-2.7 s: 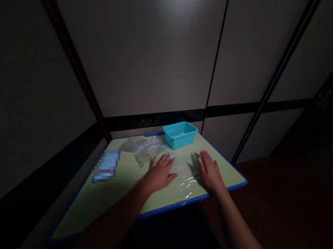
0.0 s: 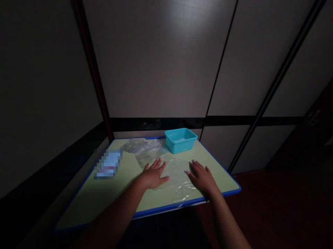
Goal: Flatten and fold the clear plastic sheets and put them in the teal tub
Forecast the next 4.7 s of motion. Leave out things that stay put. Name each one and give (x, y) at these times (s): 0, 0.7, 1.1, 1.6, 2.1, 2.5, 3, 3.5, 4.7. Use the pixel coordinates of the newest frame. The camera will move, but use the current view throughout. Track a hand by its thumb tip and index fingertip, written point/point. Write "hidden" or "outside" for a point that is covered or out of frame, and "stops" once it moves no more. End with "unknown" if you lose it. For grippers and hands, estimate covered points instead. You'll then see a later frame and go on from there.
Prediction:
left hand: (170, 179)/(166, 162) (172, 178)/(172, 162) (181, 186)/(184, 170) (175, 176)/(175, 165) (173, 175)/(171, 164) (170, 168)/(162, 156) (182, 176)/(182, 164) (173, 167)/(171, 160) (176, 183)/(174, 163)

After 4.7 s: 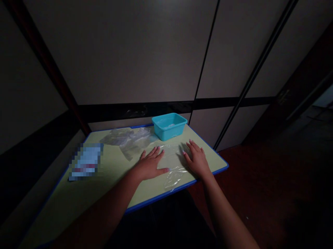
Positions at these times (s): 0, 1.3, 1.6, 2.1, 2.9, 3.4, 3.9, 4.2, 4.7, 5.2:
left hand: (168, 170)/(164, 151) (170, 168)/(166, 150) (164, 163)/(161, 149) (169, 166)/(167, 150) (164, 157)/(162, 146) (156, 152)/(149, 145) (160, 160)/(156, 147) stops
right hand: (185, 152)/(186, 144) (191, 162)/(191, 150) (184, 159)/(182, 148) (177, 163)/(179, 151) (172, 166)/(178, 153) (172, 167)/(177, 153) (177, 176)/(176, 158) (187, 191)/(180, 180) (182, 199)/(175, 186) (181, 195)/(175, 181)

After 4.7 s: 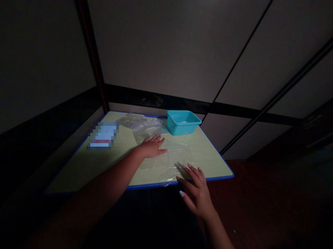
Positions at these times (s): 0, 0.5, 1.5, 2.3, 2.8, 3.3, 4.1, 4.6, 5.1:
clear plastic sheet: (170, 159) (170, 159) (174, 159) (176, 148) (175, 152) (169, 150) (170, 148) (171, 148) (172, 161)
right hand: (182, 192)/(177, 179) (182, 188)/(178, 174) (190, 169)/(184, 164) (188, 151)/(183, 149) (189, 162)/(181, 157) (192, 165)/(185, 163) (179, 144)/(177, 152) (182, 148)/(177, 152) (182, 193)/(172, 184)

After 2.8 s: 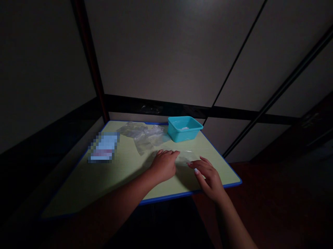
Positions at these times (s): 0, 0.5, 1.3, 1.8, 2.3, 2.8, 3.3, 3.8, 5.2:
clear plastic sheet: (181, 163) (176, 162) (173, 159) (173, 159) (175, 173) (171, 177) (171, 174) (177, 170) (175, 170)
left hand: (172, 165)/(181, 153) (164, 172)/(176, 173) (174, 152)/(171, 156) (169, 140)/(168, 149) (173, 151)/(171, 156) (171, 149)/(171, 148) (172, 167)/(168, 149) unknown
right hand: (195, 171)/(187, 166) (199, 174)/(191, 172) (184, 153)/(182, 160) (187, 157)/(182, 161) (192, 207)/(180, 197) (182, 180)/(176, 161) (180, 167)/(177, 150) (186, 205)/(181, 178) (184, 214)/(174, 196)

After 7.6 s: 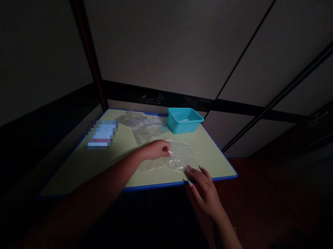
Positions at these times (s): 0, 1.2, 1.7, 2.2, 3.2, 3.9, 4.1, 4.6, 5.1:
clear plastic sheet: (172, 158) (172, 157) (172, 157) (173, 157) (176, 157) (176, 158) (176, 158) (171, 156) (164, 156)
left hand: (171, 156)/(167, 154) (170, 155)/(168, 153) (170, 154)/(168, 154) (172, 150)/(171, 145) (175, 165)/(182, 153) (175, 169)/(178, 150) unknown
right hand: (191, 184)/(187, 171) (170, 189)/(170, 166) (169, 185)/(170, 164) (165, 188)/(168, 165) (176, 187)/(178, 167) (182, 183)/(183, 164) (184, 185)/(185, 165) (182, 155)/(180, 143) (171, 133)/(170, 136)

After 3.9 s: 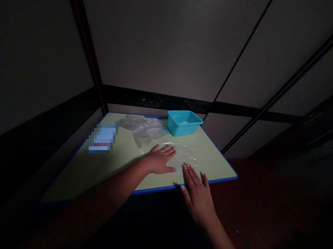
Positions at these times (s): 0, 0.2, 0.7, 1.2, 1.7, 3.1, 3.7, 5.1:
clear plastic sheet: (176, 160) (176, 160) (172, 158) (165, 158) (165, 158) (162, 159) stops
right hand: (183, 185)/(184, 166) (186, 187)/(186, 167) (183, 157)/(181, 146) (171, 136)/(170, 138) (171, 136)/(172, 141) (171, 138)/(166, 145) (178, 133)/(167, 145) (171, 141)/(161, 144)

